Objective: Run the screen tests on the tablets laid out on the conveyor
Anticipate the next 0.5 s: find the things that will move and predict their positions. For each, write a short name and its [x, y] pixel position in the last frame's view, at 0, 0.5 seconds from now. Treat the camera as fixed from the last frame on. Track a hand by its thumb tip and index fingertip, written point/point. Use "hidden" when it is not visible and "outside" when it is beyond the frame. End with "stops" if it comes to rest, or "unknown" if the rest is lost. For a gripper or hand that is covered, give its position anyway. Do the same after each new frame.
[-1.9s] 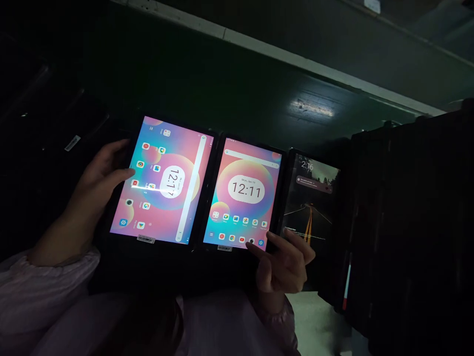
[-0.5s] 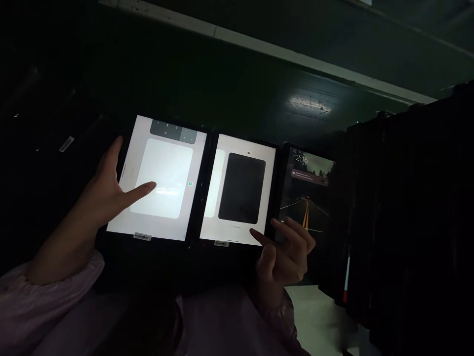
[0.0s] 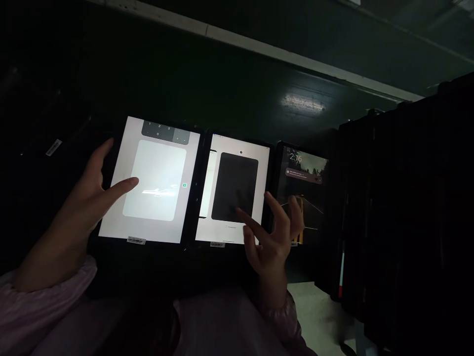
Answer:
right hand: [246, 224]/[236, 215] [260, 218]/[250, 211]

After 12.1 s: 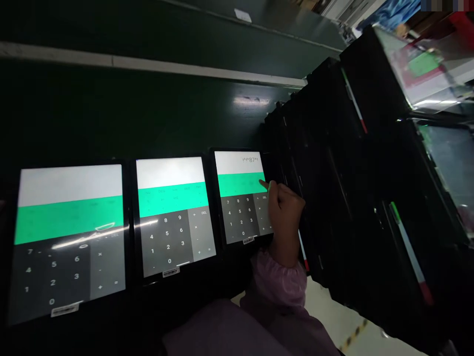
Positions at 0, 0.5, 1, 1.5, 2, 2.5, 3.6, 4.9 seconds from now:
right hand: [269, 181]/[257, 183] [215, 199]/[201, 196] [202, 201]/[193, 202] [199, 213]/[184, 221] [157, 239]/[146, 233] [202, 206]/[193, 203] [111, 249]/[102, 236] [123, 242]/[114, 236]

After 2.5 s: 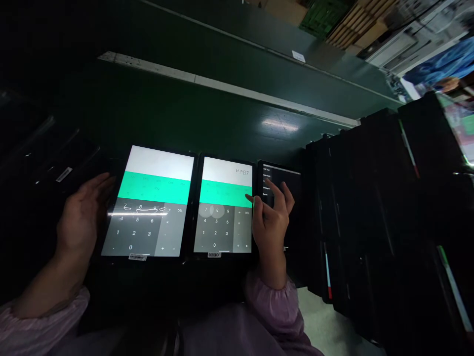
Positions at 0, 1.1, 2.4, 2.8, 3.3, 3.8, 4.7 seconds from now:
left hand: [85, 183]/[108, 175] [108, 201]/[122, 188] [136, 210]/[129, 187] [128, 208]/[127, 188] [129, 205]/[126, 185] [129, 195]/[127, 176] [132, 173]/[131, 163]
right hand: [254, 201]/[242, 197] [181, 214]/[173, 203] [194, 211]/[183, 205] [192, 210]/[184, 201] [222, 197]/[216, 187] [284, 190]/[278, 184] [293, 194]/[278, 189]

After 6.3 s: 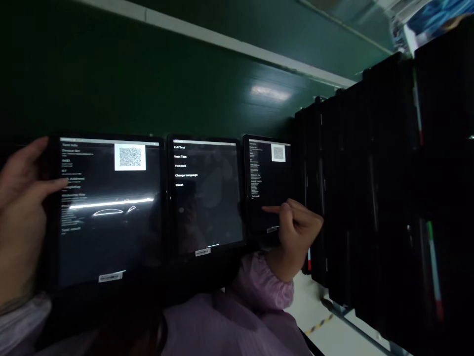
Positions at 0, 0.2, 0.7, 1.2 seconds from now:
right hand: [283, 202]/[264, 209] [269, 200]/[252, 205] [288, 174]/[275, 167] [257, 166]/[246, 157]

